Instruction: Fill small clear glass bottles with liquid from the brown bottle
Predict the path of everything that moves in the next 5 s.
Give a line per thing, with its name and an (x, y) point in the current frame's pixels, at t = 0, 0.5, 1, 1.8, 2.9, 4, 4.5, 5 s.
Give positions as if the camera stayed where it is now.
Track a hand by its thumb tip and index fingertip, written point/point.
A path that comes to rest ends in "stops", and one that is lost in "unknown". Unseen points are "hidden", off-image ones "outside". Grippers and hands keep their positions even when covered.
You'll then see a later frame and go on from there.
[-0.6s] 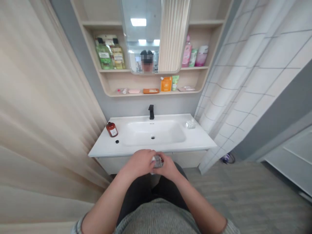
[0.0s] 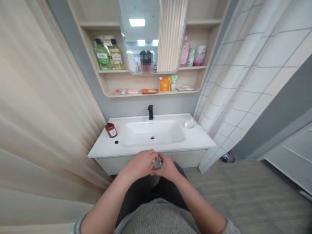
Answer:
small square clear glass bottle: (157, 163) (156, 169) (158, 157) (198, 132) stops
white pump top with tube: (155, 161) (154, 155) (154, 150) (201, 130) (199, 128) stops
brown bottle with white label: (111, 130) (111, 130) (111, 130) (111, 130) hidden (157, 136) (157, 137) (154, 156)
small black screw cap: (117, 142) (117, 142) (117, 142) (117, 142) (117, 142) (117, 142) (131, 139) (148, 148)
right hand: (151, 172)/(153, 158) (152, 175)/(153, 160) (152, 163)/(156, 151) (193, 131)/(203, 130) (161, 142)/(163, 141) (153, 140)/(156, 132) (152, 142)/(156, 132) (149, 164)/(152, 149)

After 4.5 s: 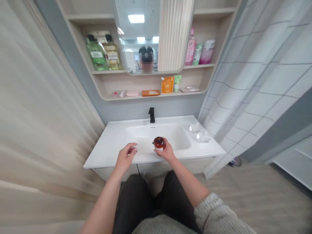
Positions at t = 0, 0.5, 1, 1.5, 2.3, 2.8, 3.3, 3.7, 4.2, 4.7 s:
brown bottle with white label: (159, 144) (157, 170) (158, 173) (159, 177) (160, 177) (213, 144) (212, 142) (211, 142) (211, 142) (202, 145)
small black screw cap: (131, 150) (150, 164) (154, 170) (155, 174) (155, 168) (219, 139) (215, 136) (216, 136) (216, 136) (206, 136)
left hand: (135, 148)/(136, 147) (152, 162)/(151, 161) (152, 168)/(154, 166) (153, 173)/(152, 163) (155, 166)/(153, 159) (131, 152)/(131, 150) (133, 154)/(131, 153) stops
right hand: (154, 151)/(158, 140) (151, 180)/(154, 161) (152, 183)/(156, 164) (151, 191)/(153, 167) (156, 189)/(155, 164) (204, 144)/(216, 139) (206, 145)/(218, 145) (179, 145)/(180, 147) (207, 144)/(219, 145) (193, 147)/(201, 144)

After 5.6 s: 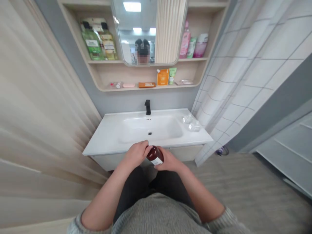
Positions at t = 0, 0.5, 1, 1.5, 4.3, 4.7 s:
small square clear glass bottle: (194, 127) (194, 127) (194, 127) (194, 127) (198, 141) (152, 151)
white pump top with tube: (197, 124) (197, 124) (197, 124) (197, 124) (206, 135) (157, 142)
brown bottle with white label: (156, 156) (154, 158) (155, 154) (170, 145) (192, 130) (192, 130)
small black screw cap: (149, 149) (147, 149) (147, 149) (132, 144) (100, 145) (100, 145)
left hand: (151, 146)/(148, 151) (150, 147)/(151, 148) (148, 146)/(150, 148) (132, 140)/(133, 143) (137, 143)/(136, 138) (155, 156)/(150, 144)
right hand: (156, 168)/(152, 152) (156, 166)/(151, 150) (156, 164)/(152, 148) (165, 152)/(169, 140) (196, 138)/(195, 136) (153, 146)/(153, 141)

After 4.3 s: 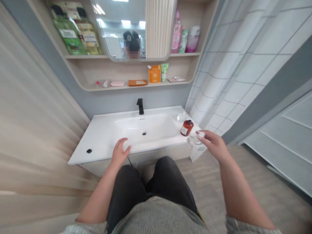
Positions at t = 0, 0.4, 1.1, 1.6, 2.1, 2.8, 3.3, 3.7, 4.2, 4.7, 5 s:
small square clear glass bottle: (194, 141) (146, 156) (149, 173) (147, 177) (150, 173) (152, 169) (150, 169) (150, 169) stops
white pump top with tube: (201, 135) (150, 146) (147, 169) (144, 170) (148, 165) (149, 162) (148, 163) (148, 163) (145, 160) (143, 158) (140, 157)
left hand: (130, 146)/(129, 140) (149, 160)/(144, 147) (147, 168)/(152, 162) (149, 170)/(149, 165) (149, 169)/(149, 155) (151, 171)/(147, 150) (151, 171)/(146, 151) (151, 171)/(148, 152) (145, 163)/(146, 155) (142, 160)/(145, 153) (140, 160)/(141, 152)
right hand: (192, 138)/(190, 135) (147, 151)/(146, 145) (146, 182)/(146, 160) (144, 187)/(144, 164) (147, 181)/(147, 159) (147, 180)/(149, 158) (146, 179)/(147, 157) (146, 180)/(147, 158) (145, 179)/(147, 158) stops

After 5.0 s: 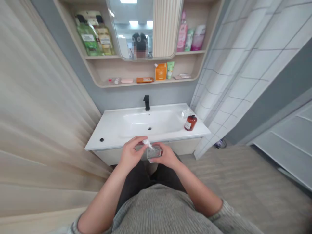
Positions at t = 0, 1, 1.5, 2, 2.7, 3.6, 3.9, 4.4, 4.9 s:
small square clear glass bottle: (154, 153) (156, 150) (157, 145) (154, 144) (146, 145) (132, 135) (134, 128) (138, 123) (139, 124)
white pump top with tube: (147, 142) (108, 141) (94, 140) (93, 139) (97, 138) stops
brown bottle with white label: (190, 123) (190, 123) (190, 123) (190, 123) (190, 123) (191, 123) (167, 119) (151, 126) (150, 126)
left hand: (147, 145)/(148, 139) (112, 141)/(107, 140) (97, 139)/(94, 140) (100, 135)/(96, 133) (150, 152)/(146, 139) (136, 139)/(130, 132) (138, 131)/(133, 126) (141, 127)/(137, 121) (143, 128)/(139, 121)
right hand: (150, 161)/(152, 147) (153, 158)/(155, 145) (153, 151)/(156, 140) (150, 150)/(153, 139) (144, 155)/(146, 139) (184, 124)/(194, 120) (164, 124)/(169, 116) (151, 131)/(150, 123) (152, 131)/(150, 124)

